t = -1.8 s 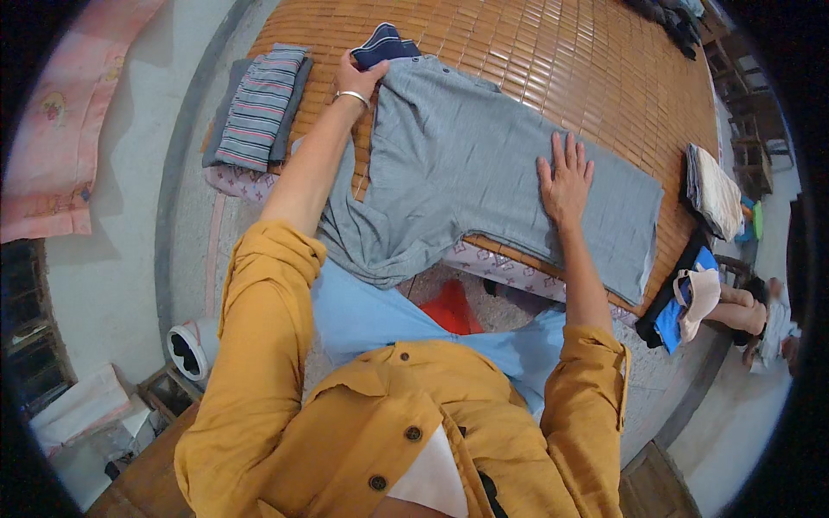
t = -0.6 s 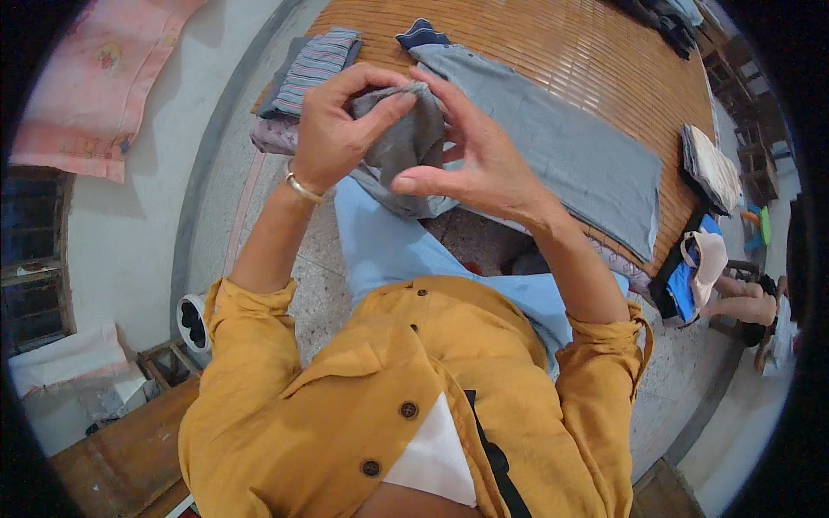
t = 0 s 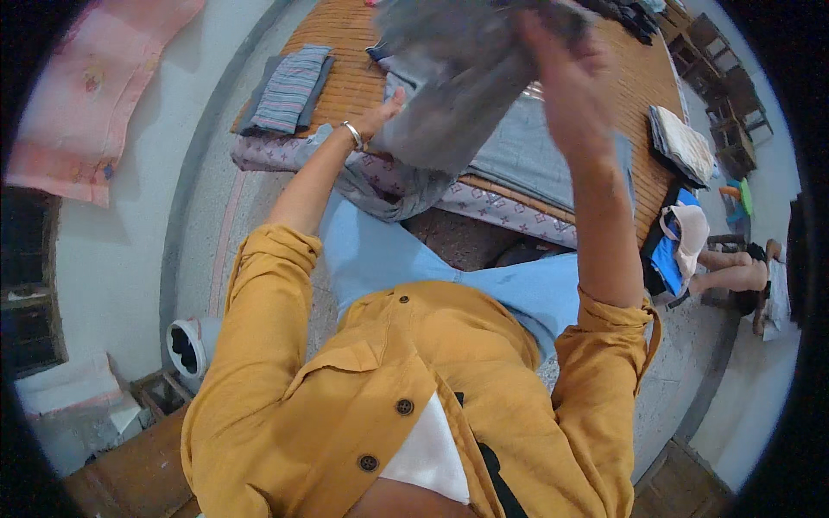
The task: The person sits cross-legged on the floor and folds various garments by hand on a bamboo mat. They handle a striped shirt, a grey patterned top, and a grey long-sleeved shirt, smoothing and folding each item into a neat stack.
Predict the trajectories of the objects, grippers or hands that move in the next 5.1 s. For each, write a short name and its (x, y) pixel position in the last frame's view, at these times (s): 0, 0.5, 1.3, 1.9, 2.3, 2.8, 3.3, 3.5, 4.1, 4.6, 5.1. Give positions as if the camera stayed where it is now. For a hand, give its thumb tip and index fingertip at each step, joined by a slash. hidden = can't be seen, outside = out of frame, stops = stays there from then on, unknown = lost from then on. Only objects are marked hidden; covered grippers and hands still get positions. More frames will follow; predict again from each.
grey long-sleeved shirt with navy collar: (490, 127) (500, 133) (505, 135) (507, 135) (503, 136) (503, 136) (501, 136) (505, 138) (502, 137) (502, 137) (508, 136)
left hand: (403, 89)/(413, 107) (425, 127)/(414, 127) (466, 177)/(469, 160) (469, 177)/(469, 170) (477, 164)/(479, 154) (476, 169)/(476, 134) (465, 153)/(470, 122) (479, 167)/(480, 137) (457, 132)/(454, 118) (444, 113)/(442, 110) (494, 161)/(502, 137)
right hand: (534, 31)/(525, 10) (613, 195)/(618, 194) (612, 165)/(614, 170) (626, 178)/(629, 177) (600, 154)/(595, 144) (622, 173)/(623, 162) (621, 166)/(627, 175) (623, 172)/(626, 176) (603, 154)/(607, 162) (594, 150)/(598, 155) (531, 155)/(542, 131)

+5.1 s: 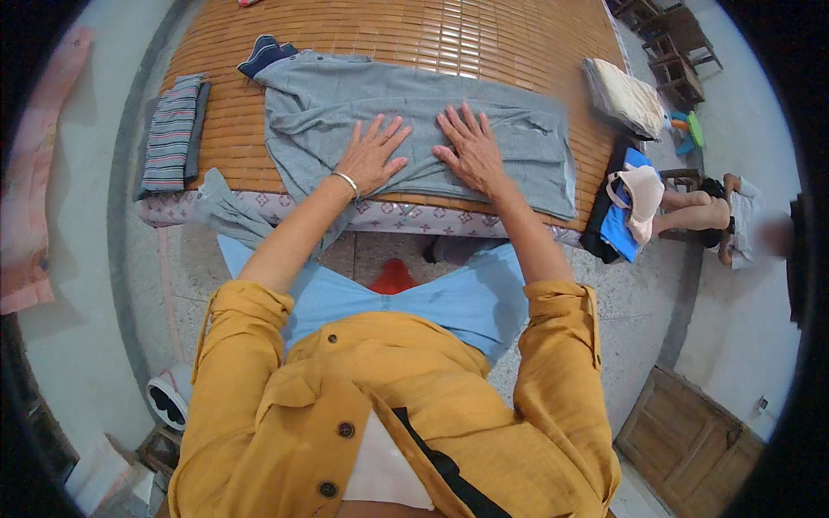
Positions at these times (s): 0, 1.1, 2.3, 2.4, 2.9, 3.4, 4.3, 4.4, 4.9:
grey long-sleeved shirt with navy collar: (414, 129) (382, 134) (376, 165) (382, 160) (397, 137) (406, 125) (409, 127) stops
left hand: (403, 159)/(408, 130) (267, 203)/(248, 175) (318, 299)/(317, 283) (311, 278)/(309, 262) (309, 157)/(315, 144) (313, 142)/(310, 136) (310, 142)/(308, 143) (305, 144)/(303, 145) (290, 124)/(291, 125)
right hand: (446, 142)/(455, 112) (430, 159)/(435, 134) (322, 308)/(315, 290) (340, 305)/(333, 285) (472, 169)/(441, 146) (492, 158)/(494, 132) (520, 144)/(531, 132) (528, 143)/(537, 125) (596, 161)/(599, 155)

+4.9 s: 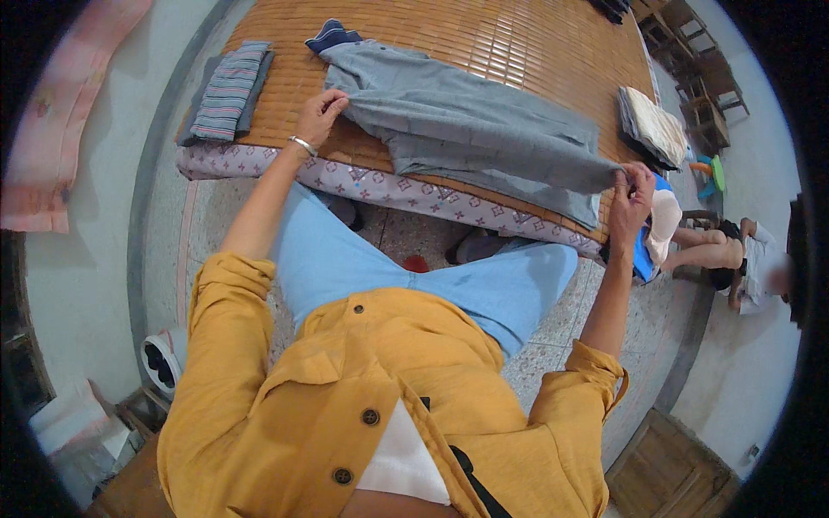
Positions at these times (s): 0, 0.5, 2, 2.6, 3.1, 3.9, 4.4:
grey long-sleeved shirt with navy collar: (456, 123) (460, 126) (464, 127) (475, 124) (462, 126) (477, 126) (512, 140)
left hand: (346, 100)/(347, 101) (382, 94)/(382, 82) (440, 159)/(442, 127) (364, 112)/(326, 93) (344, 97)/(316, 84) (396, 54)/(386, 27) (440, 121)/(433, 95)
right hand: (621, 171)/(623, 166) (589, 144)/(597, 147) (540, 135)/(559, 120) (405, 123)/(423, 90) (381, 124)/(398, 93) (454, 99)/(439, 91) (477, 130)/(456, 113)

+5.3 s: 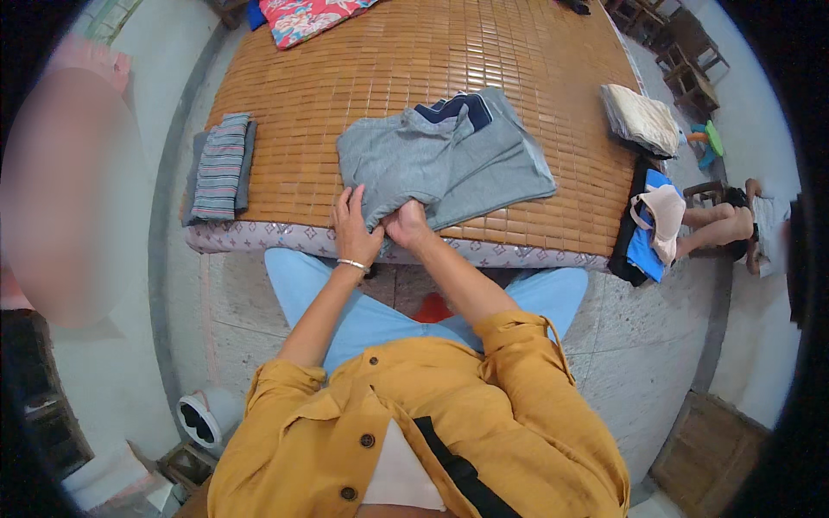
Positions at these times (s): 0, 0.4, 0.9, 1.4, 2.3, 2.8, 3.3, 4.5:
grey long-sleeved shirt with navy collar: (440, 162) (438, 159) (441, 164) (444, 162) (440, 164) (445, 170) (474, 199) (496, 163)
left hand: (375, 224)/(362, 186) (367, 226)/(368, 189) (367, 225)/(378, 192) (381, 235)/(388, 202) (387, 253)/(383, 221) (408, 272)/(405, 247) (404, 221)/(445, 206) (456, 168)/(449, 162)
right hand: (401, 179)/(381, 175) (459, 159)/(441, 150) (448, 113)/(470, 109) (469, 120)/(494, 113) (409, 226)/(395, 199) (429, 242)/(405, 224) (498, 277)/(462, 266) (533, 165)/(526, 163)

